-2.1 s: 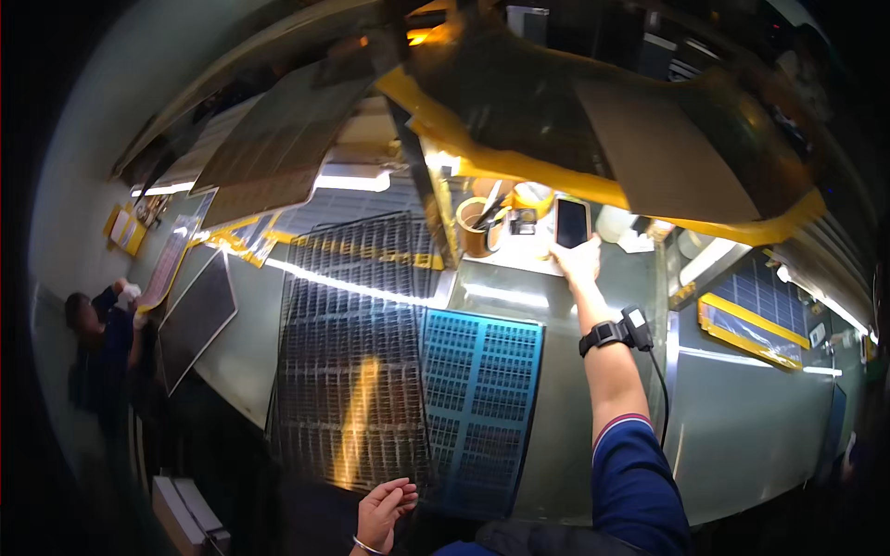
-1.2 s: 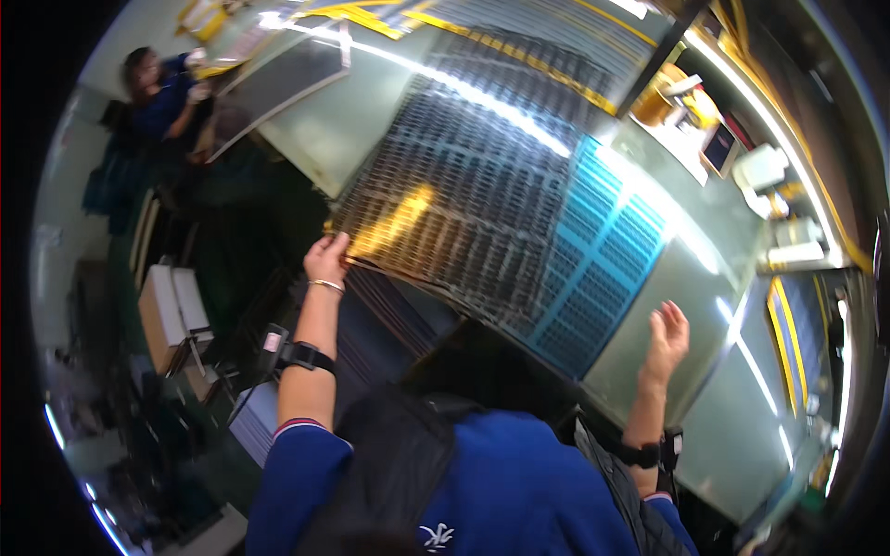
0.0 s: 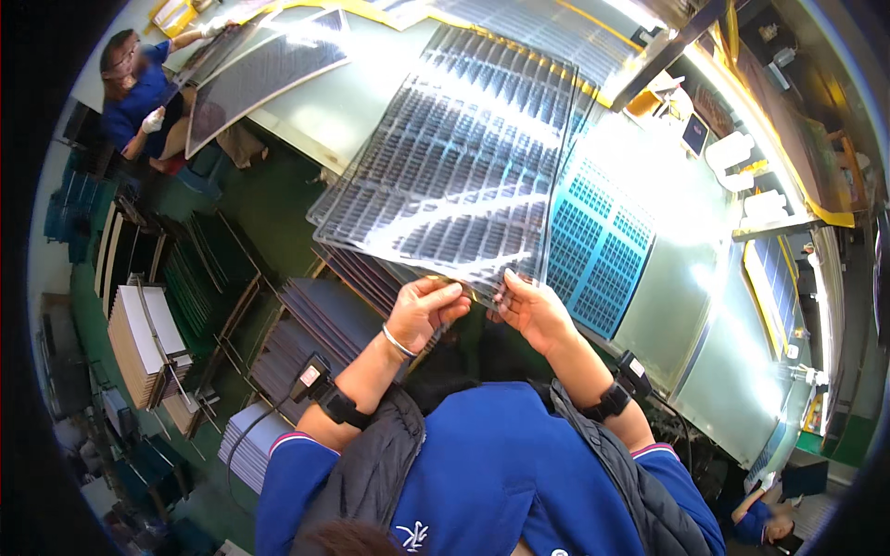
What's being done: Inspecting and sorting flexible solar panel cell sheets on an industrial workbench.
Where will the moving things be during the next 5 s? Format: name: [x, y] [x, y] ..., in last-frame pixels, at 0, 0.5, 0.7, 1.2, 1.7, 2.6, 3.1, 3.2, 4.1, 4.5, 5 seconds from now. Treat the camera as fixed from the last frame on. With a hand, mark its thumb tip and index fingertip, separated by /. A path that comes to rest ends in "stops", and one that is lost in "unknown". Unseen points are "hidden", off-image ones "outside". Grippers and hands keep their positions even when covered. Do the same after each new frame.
stack of black patterned transparent film sheets: [459, 164] [477, 153] [465, 158] [466, 161] [473, 155] [470, 157] [469, 175] [468, 166] [514, 202] [521, 201] [513, 219]
left hand: [454, 286]/[462, 283] [500, 294]/[506, 290] [506, 292]/[510, 289] [516, 296]/[522, 285] [505, 294]/[512, 289] [484, 303]/[505, 291] [458, 291]/[467, 296] [446, 284]/[465, 283] [311, 195]/[317, 204] [330, 210]/[330, 208] [318, 222]/[346, 223]
right hand: [512, 275]/[507, 280] [535, 281]/[530, 285] [536, 278]/[530, 282] [538, 286]/[531, 286] [541, 274]/[534, 278] [522, 267]/[515, 274] [521, 277]/[510, 281] [517, 282]/[508, 287] [625, 331]/[625, 337] [594, 342]/[592, 344] [666, 292]/[666, 278]

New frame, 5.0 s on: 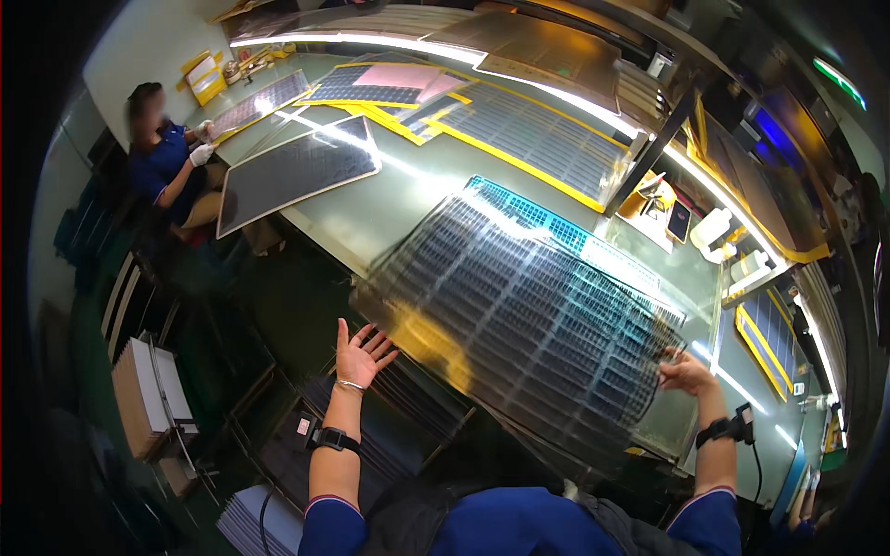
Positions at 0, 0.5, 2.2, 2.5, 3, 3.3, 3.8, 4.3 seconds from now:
stack of black patterned transparent film sheets: [521, 320] [529, 327] [546, 280] [552, 277] [532, 276] [530, 271] [518, 280] [513, 283]
left hand: [350, 323]/[373, 325] [391, 383]/[387, 384] [569, 391]/[568, 384] [573, 389]/[575, 379] [571, 388]/[575, 382] [578, 392]/[580, 386] [569, 399]/[560, 399] [555, 400]/[548, 396]
right hand: [663, 364]/[662, 353] [663, 282]/[653, 273] [593, 376]/[588, 380] [591, 379]/[585, 381] [593, 380]/[583, 385] [595, 367]/[588, 374] [580, 379]/[576, 385] [568, 375]/[563, 381]

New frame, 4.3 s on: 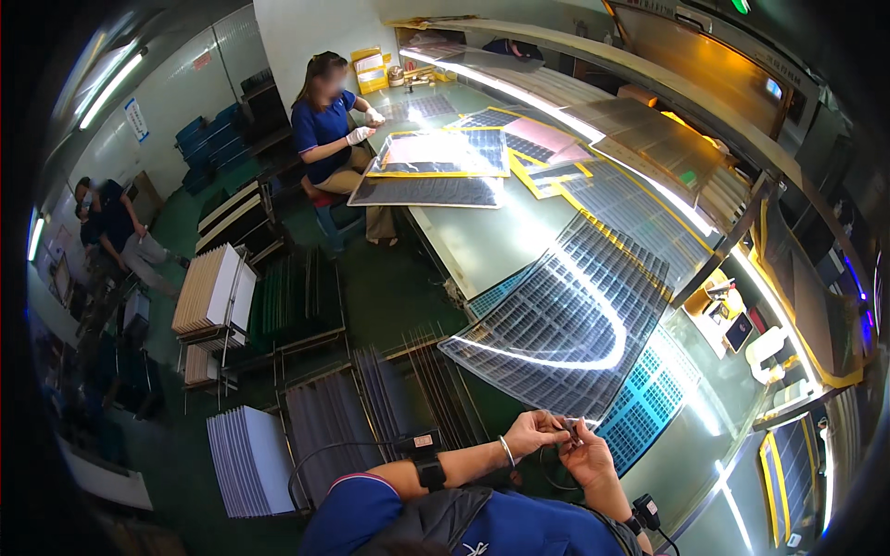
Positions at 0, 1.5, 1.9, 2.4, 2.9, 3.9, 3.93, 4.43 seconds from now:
stack of black patterned transparent film sheets: [570, 322] [561, 326] [562, 326] [591, 353] [583, 356] [554, 329] stops
left hand: [563, 432]/[560, 427] [515, 404]/[530, 408] [438, 343]/[441, 341] [411, 290]/[406, 299] [439, 302]/[442, 302] [504, 411]/[511, 414] [504, 409]/[511, 412] [516, 422]/[522, 421]
right hand: [584, 419]/[578, 422] [563, 431]/[560, 436] [590, 446]/[588, 452] [621, 484]/[619, 487] [604, 486]/[606, 484] [554, 425]/[554, 425] [553, 426]/[556, 427] [551, 422]/[546, 422]

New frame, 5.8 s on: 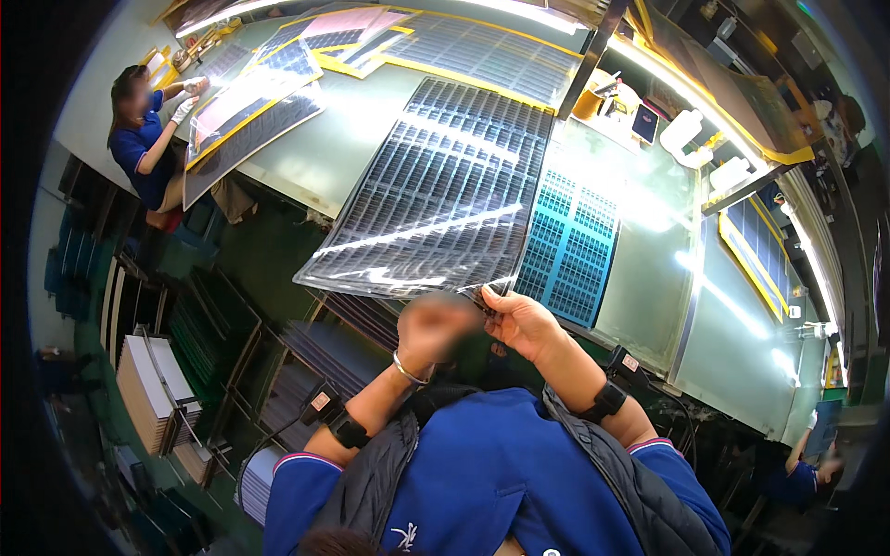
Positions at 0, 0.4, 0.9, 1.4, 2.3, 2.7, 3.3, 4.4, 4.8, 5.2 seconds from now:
stack of black patterned transparent film sheets: [442, 192] [442, 195] [428, 198] [455, 214] [481, 234] [482, 244] [462, 242] [703, 186] [769, 220] [802, 268]
thin strip of tape: hidden [453, 314] [429, 308] [317, 289] hidden hidden hidden hidden hidden hidden
left hand: [465, 320]/[455, 314] [447, 321]/[455, 310] [396, 304]/[394, 311] [273, 263]/[272, 273] [325, 226]/[339, 224] [323, 261]/[329, 264] [404, 312]/[407, 323] [531, 245]/[544, 267] [547, 210]/[552, 183] [643, 163]/[592, 57]
right hand: [489, 287]/[479, 293] [485, 286]/[476, 294] [490, 298]/[483, 304] [554, 318]/[553, 329] [585, 345]/[579, 348] [586, 351]/[579, 346] [556, 370]/[587, 330] [797, 347]/[797, 329] [814, 394]/[815, 383] [865, 385]/[864, 374]

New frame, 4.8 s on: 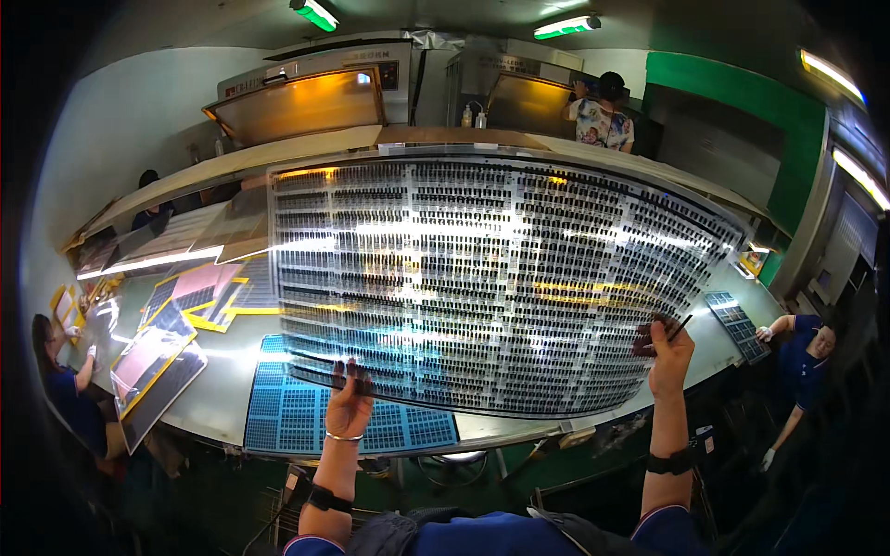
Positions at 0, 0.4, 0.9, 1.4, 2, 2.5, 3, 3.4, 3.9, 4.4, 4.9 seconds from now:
stack of black patterned transparent film sheets: [480, 278] [546, 274] [540, 273] [473, 275] [447, 284] [445, 291] [445, 292] [447, 291] [461, 344] [413, 421] [434, 411]
left hand: [349, 381]/[345, 362] [349, 324]/[296, 285] [510, 379]/[518, 365] [523, 394]/[525, 369] [525, 402]/[528, 388] [526, 406]/[530, 391] [526, 409]/[531, 395] [523, 407]/[528, 391] [475, 410]/[476, 399] [435, 474]/[437, 472] [438, 484]/[453, 491]
right hand: [657, 323]/[653, 316] [696, 254]/[691, 249] [599, 101]/[589, 86] [468, 82]/[459, 74] [472, 65]/[458, 74] [443, 71]/[438, 72] [434, 72]/[433, 74] [425, 77]/[430, 86] [360, 230]/[326, 223] [564, 444]/[557, 458] [546, 440]/[546, 431]

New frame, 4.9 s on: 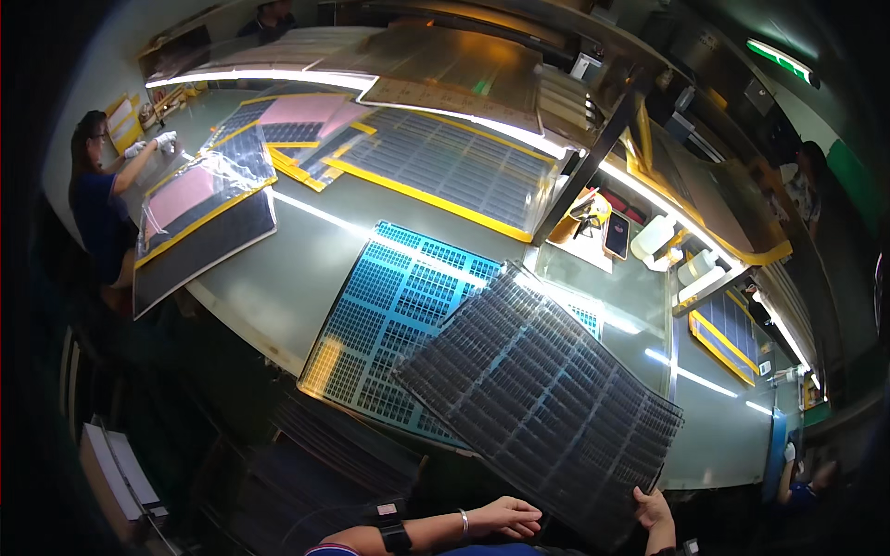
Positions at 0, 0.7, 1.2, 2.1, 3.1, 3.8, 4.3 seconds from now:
stack of black patterned transparent film sheets: [542, 396] [533, 399] [533, 390] [557, 396] [567, 429] [637, 465] [611, 472]
clear plastic sleeve with yellow taped edges: [445, 170] [445, 170] [441, 175] [370, 199] [345, 346] [430, 381] [425, 366]
left hand: [539, 511]/[540, 514] [384, 184]/[381, 195] [411, 177]/[412, 187] [370, 243]/[374, 243] [253, 384]/[257, 380] [479, 443]/[480, 448] [415, 464]/[417, 444]
right hand: [636, 489]/[637, 477] [643, 493]/[638, 491] [648, 486]/[642, 491] [657, 489]/[654, 493] [638, 521]/[636, 515] outside/[669, 551] [670, 552]/[666, 541]

